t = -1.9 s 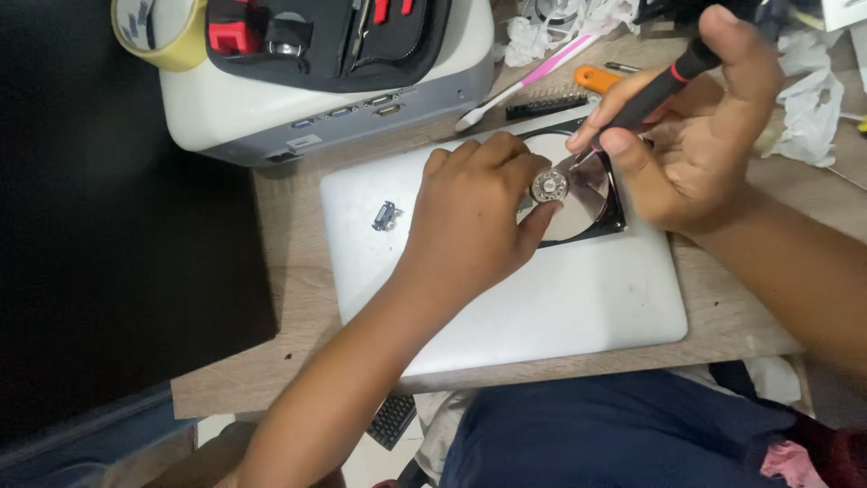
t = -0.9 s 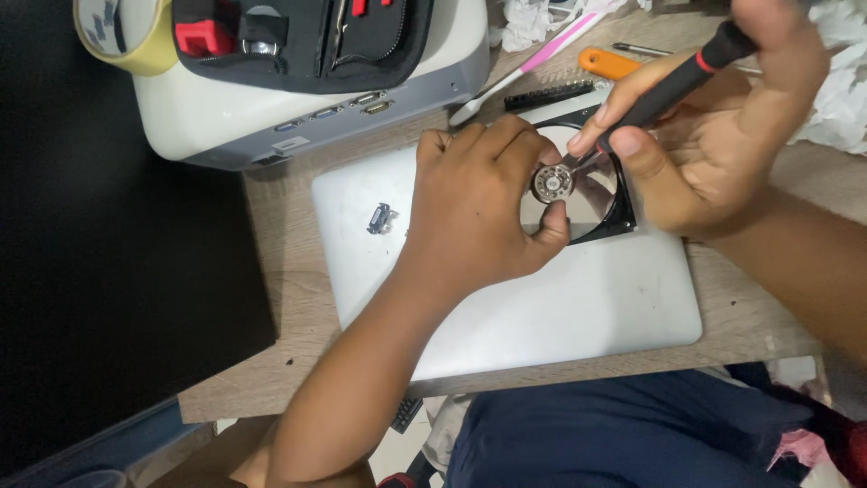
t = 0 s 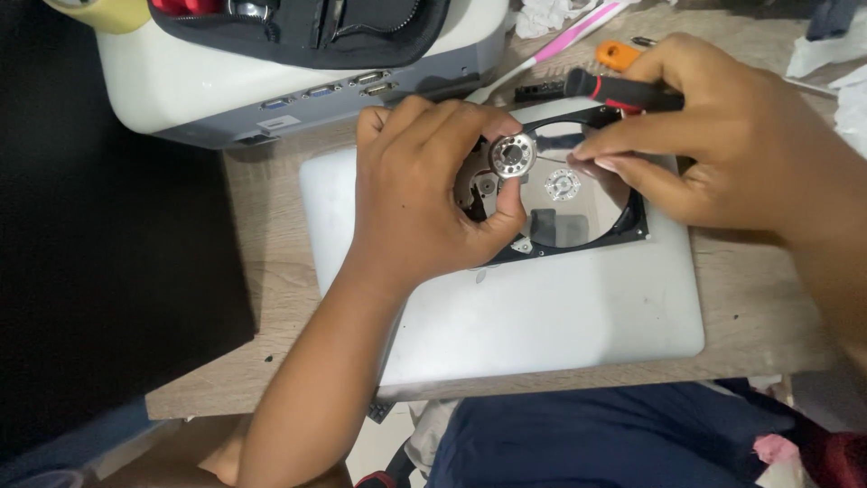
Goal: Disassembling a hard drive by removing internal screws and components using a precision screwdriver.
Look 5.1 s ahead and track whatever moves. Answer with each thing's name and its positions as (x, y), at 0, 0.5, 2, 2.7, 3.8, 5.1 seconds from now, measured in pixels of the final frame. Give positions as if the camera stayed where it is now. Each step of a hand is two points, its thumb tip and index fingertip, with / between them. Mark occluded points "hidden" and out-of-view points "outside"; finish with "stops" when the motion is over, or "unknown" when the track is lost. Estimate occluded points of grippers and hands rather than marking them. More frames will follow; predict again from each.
black and red precision screwdriver: (645, 95) (629, 122) (653, 151) (653, 157) (653, 151) (666, 73)
round silver spindle clamp ring: (512, 155) (515, 154) (510, 131) (511, 129) (513, 134) (493, 115)
left hand: (511, 181)/(508, 134) (517, 172)/(515, 132) (507, 139)/(513, 115) (509, 139)/(515, 114) (508, 138)/(520, 123) (492, 124)/(496, 104)
right hand: (614, 158)/(584, 146) (594, 218)/(580, 151) (609, 238)/(605, 170) (609, 245)/(603, 167) (605, 234)/(591, 162) (624, 296)/(603, 78)

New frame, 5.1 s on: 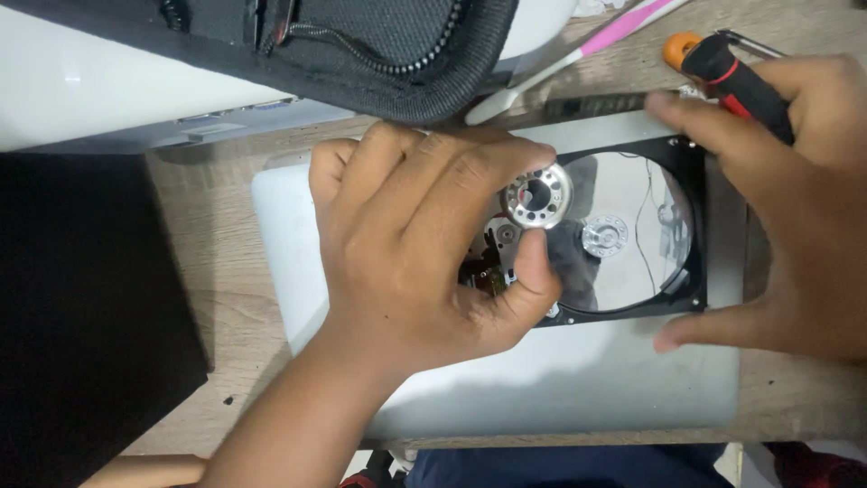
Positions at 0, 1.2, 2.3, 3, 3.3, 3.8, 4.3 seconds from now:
black and red precision screwdriver: (756, 99) (833, 69) (848, 84) (778, 82) (738, 74) (708, 91) (726, 94)
round silver spindle clamp ring: (536, 195) (565, 311) (565, 337) (559, 305) (559, 285) (580, 258) (585, 254)
open hard drive with mirror platter: (572, 240) (581, 233) (590, 245) (573, 272) (569, 265) (562, 259) (564, 286)
left hand: (542, 230)/(537, 164) (548, 328)/(584, 280) (561, 362)/(584, 297) (551, 327)/(572, 269) (550, 310)/(571, 253) (562, 268)/(575, 249) (567, 261)/(588, 246)
right hand: (648, 362)/(665, 94) (632, 271)/(713, 82) (609, 248)/(739, 97) (626, 309)/(692, 110) (635, 331)/(680, 120) (631, 337)/(671, 140) (635, 280)/(660, 121)

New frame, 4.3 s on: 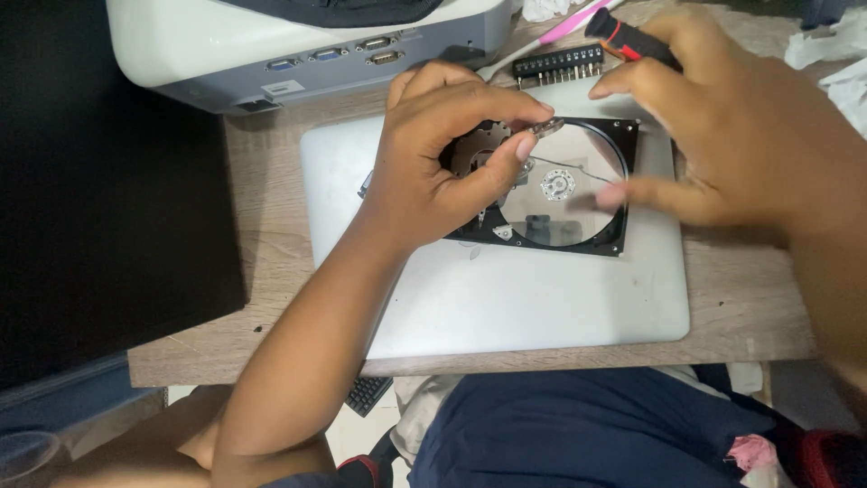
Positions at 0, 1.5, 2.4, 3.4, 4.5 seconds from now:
black and red precision screwdriver: (646, 50) (628, 98) (620, 117) (614, 115) (608, 110)
round silver spindle clamp ring: (542, 130) (556, 165) (559, 178) stops
left hand: (531, 139)/(543, 122) (534, 161)/(557, 156) (543, 167)/(543, 175) (560, 189)/(550, 165) (556, 188)/(539, 160)
right hand: (600, 202)/(609, 82) (579, 154)/(579, 149) (599, 165)/(578, 159) (567, 208)/(576, 159) (572, 217)/(568, 150)

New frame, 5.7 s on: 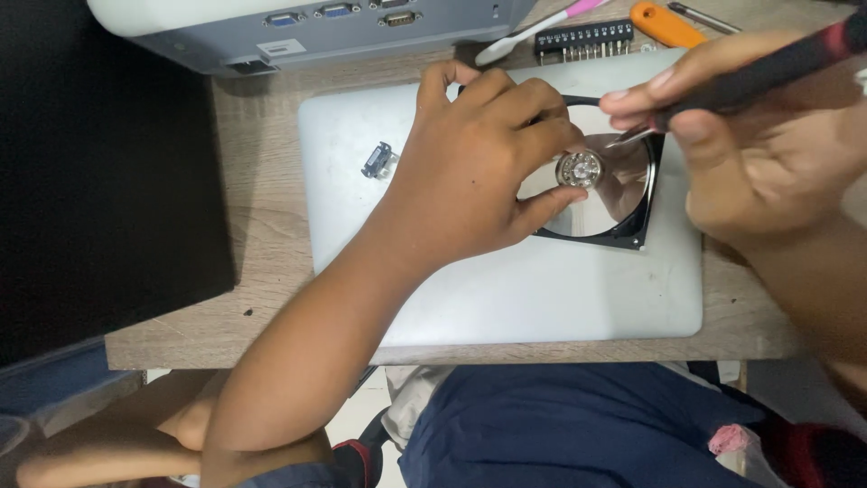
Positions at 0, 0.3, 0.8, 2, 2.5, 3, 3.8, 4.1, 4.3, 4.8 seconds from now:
black and red precision screwdriver: (745, 81) (732, 93) (699, 102) (664, 102) (636, 99) (657, 97) (594, 119) (607, 110) (630, 107) (691, 73)
left hand: (588, 187)/(570, 144) (588, 189)/(575, 142) (588, 193)/(572, 139) (587, 196)/(570, 154) (580, 198)/(565, 156) (581, 199)/(563, 155) (584, 199)/(566, 152) (582, 198)/(567, 155) (578, 194)/(565, 152) (508, 156)/(543, 114)
right hand: (676, 104)/(670, 82) (664, 115)/(853, 19) (639, 130)/(789, 52) (607, 146)/(734, 52) (657, 103)/(705, 26) (609, 123)/(728, 46) (626, 99)/(631, 67) (599, 134)/(635, 83) (609, 131)/(654, 74) (675, 140)/(601, 128)

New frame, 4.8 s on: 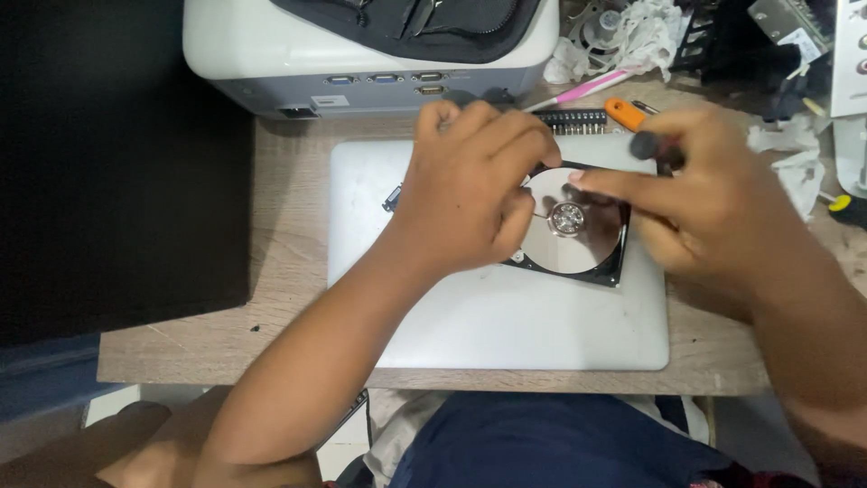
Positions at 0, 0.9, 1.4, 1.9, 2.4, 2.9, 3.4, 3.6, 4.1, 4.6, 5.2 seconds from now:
black and red precision screwdriver: (656, 146) (645, 184) (636, 174) (668, 174) (652, 166) (639, 168) (635, 168) (649, 166) (649, 164) (639, 162) (643, 158)
left hand: (517, 194)/(547, 163) (499, 170)/(530, 145) (493, 170)/(531, 143) (487, 162)/(524, 137) (483, 156)/(516, 130) (481, 157)/(514, 132) (486, 159)/(514, 135) (487, 160)/(512, 134) (483, 159)/(510, 133) (486, 160)/(510, 133) (510, 190)/(516, 141)
right hand: (645, 197)/(588, 182) (655, 204)/(633, 218) (625, 184)/(578, 187) (625, 176)/(602, 194) (616, 312)/(622, 214) (617, 307)/(583, 189) (614, 306)/(580, 185) (614, 311)/(590, 190) (612, 308)/(617, 200) (614, 304)/(588, 187) (612, 303)/(592, 192)

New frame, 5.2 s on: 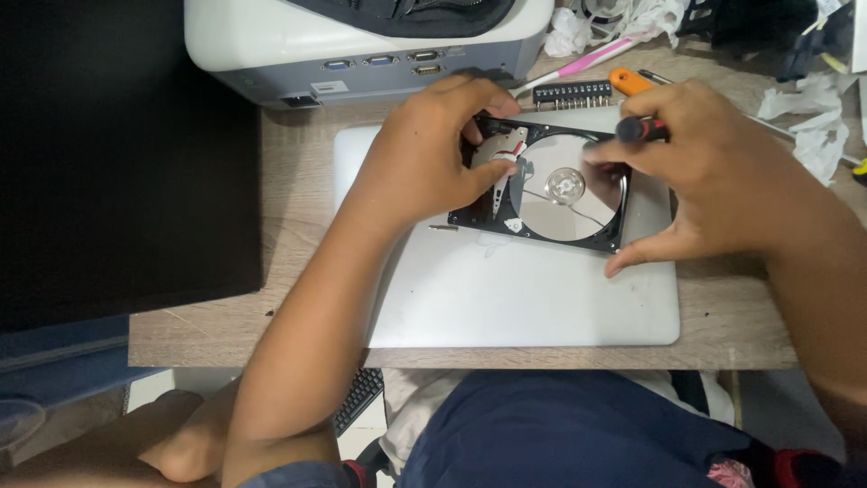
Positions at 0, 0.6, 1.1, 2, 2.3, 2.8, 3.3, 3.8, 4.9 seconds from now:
left hand: (508, 168)/(511, 117) (509, 178)/(511, 116) (509, 176)/(509, 116) (512, 177)/(510, 121) (512, 194)/(511, 123) stops
right hand: (618, 279)/(594, 167) (614, 277)/(602, 171) (615, 277)/(590, 160) (614, 275)/(580, 153) (616, 274)/(583, 159) (614, 276)/(579, 153) (614, 276)/(585, 151) (612, 274)/(600, 165) (609, 270)/(594, 164)

